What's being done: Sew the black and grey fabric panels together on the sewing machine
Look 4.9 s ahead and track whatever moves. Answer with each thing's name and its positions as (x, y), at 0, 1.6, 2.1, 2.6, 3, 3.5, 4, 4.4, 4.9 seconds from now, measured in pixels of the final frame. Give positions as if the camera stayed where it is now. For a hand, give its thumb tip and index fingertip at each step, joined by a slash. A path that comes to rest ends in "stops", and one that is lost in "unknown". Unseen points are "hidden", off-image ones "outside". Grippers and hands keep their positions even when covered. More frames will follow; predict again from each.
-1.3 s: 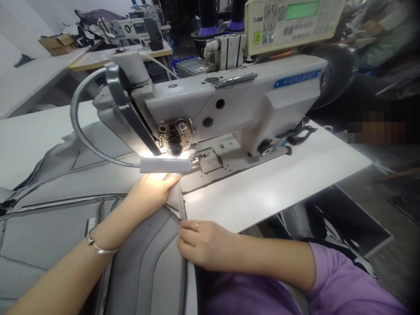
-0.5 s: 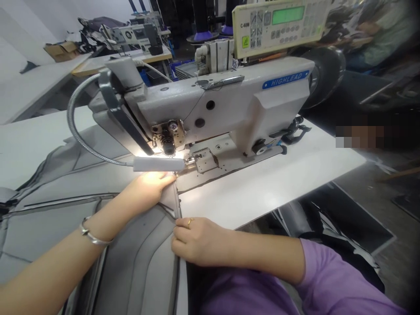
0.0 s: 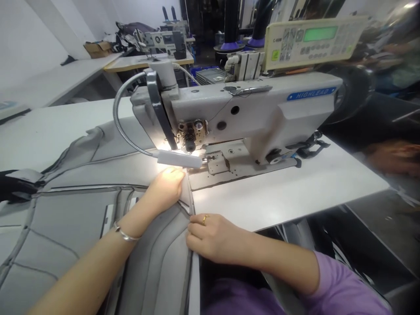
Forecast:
grey padded fabric seat cover: (105, 206) (108, 189) (111, 200) (114, 209) (105, 199) (113, 192) (117, 180) (113, 183) (113, 184)
white plastic strip with black edge: (195, 284) (193, 256) (192, 264) (190, 272) (189, 280) (188, 279) (188, 257) (188, 260) (189, 266)
right hand: (194, 236)/(199, 243) (190, 228)/(196, 233) unknown

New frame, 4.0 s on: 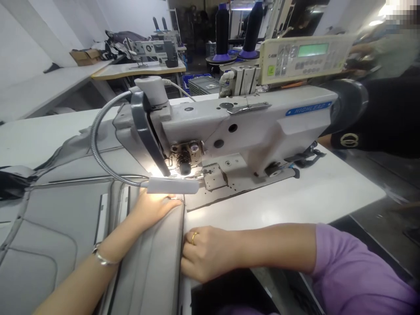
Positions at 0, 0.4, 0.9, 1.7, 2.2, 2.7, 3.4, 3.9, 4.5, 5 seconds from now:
grey padded fabric seat cover: (98, 210) (94, 215) (94, 217) (96, 218) (99, 216) (104, 203) (104, 194) (80, 192) (72, 198) (65, 203)
white plastic strip with black edge: (186, 296) (186, 300) (187, 309) (188, 305) (182, 301) (184, 295) (185, 276) (189, 302) (189, 284) (183, 276)
left hand: (179, 199)/(173, 198) (179, 190)/(177, 185) (178, 204)/(182, 192) (178, 219)/(182, 208) (178, 222)/(183, 215) (179, 223)/(182, 217) (178, 197)/(178, 201) (86, 229)/(125, 204) (126, 223)/(155, 209) unknown
right hand: (188, 258)/(198, 262) (189, 261)/(198, 266) (192, 269)/(202, 277) (189, 264)/(197, 266) (186, 253)/(191, 256) (187, 250)/(192, 253) (187, 237)/(184, 233) (158, 289)/(142, 283) (187, 234)/(184, 238) (189, 238)/(192, 245)

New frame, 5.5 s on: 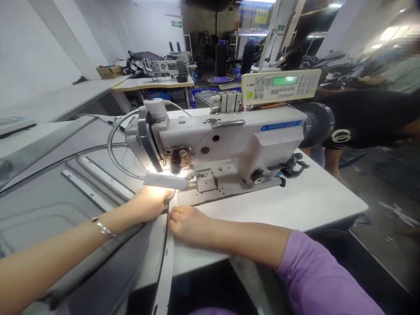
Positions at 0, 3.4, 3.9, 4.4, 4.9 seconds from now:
grey padded fabric seat cover: (75, 192) hidden (64, 202) (43, 221) (47, 218)
white plastic strip with black edge: (167, 261) hidden (161, 304) (161, 304) (169, 295)

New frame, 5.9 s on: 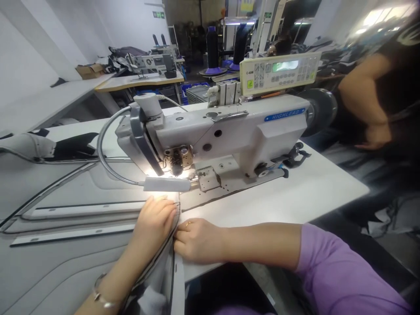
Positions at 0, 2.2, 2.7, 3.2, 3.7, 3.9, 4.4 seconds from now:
grey padded fabric seat cover: (69, 227) (91, 219) (49, 237) (66, 228) (80, 214) (83, 209) (51, 211)
white plastic strip with black edge: (178, 276) outside (167, 314) (173, 295) (176, 274) (177, 269) (176, 268)
left hand: (171, 211)/(175, 209) (141, 248)/(172, 230) (160, 210)/(164, 207) (167, 213)/(174, 201) (171, 200)/(177, 196) (172, 196)/(174, 196) (160, 213)/(174, 200)
right hand: (180, 242)/(187, 247) outside/(166, 274) (174, 265)/(181, 266) (179, 260)/(187, 265) (179, 242)/(184, 247) (181, 236)/(185, 242) (177, 237)/(166, 230)

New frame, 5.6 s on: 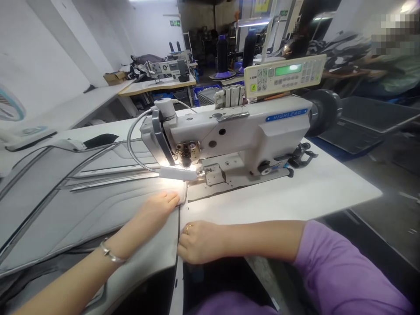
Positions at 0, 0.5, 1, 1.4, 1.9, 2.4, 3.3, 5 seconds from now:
grey padded fabric seat cover: (85, 201) (99, 193) (100, 188) (83, 189) (55, 172) (59, 211) (100, 197) hidden
white plastic strip with black edge: (179, 267) (179, 255) (181, 246) (184, 247) (181, 258) (196, 259) (178, 261) hidden
left hand: (164, 204)/(177, 204) (171, 194)/(177, 195) (176, 187)/(179, 186) (162, 190)/(174, 183) (91, 185)/(116, 187) (133, 213)/(158, 202) (164, 197)/(178, 192) unknown
right hand: (181, 249)/(189, 248) (187, 229)/(191, 235) (187, 217)/(189, 222) (188, 219)/(184, 221) (132, 213)/(129, 208) (197, 237)/(194, 237) (183, 234)/(187, 241) unknown

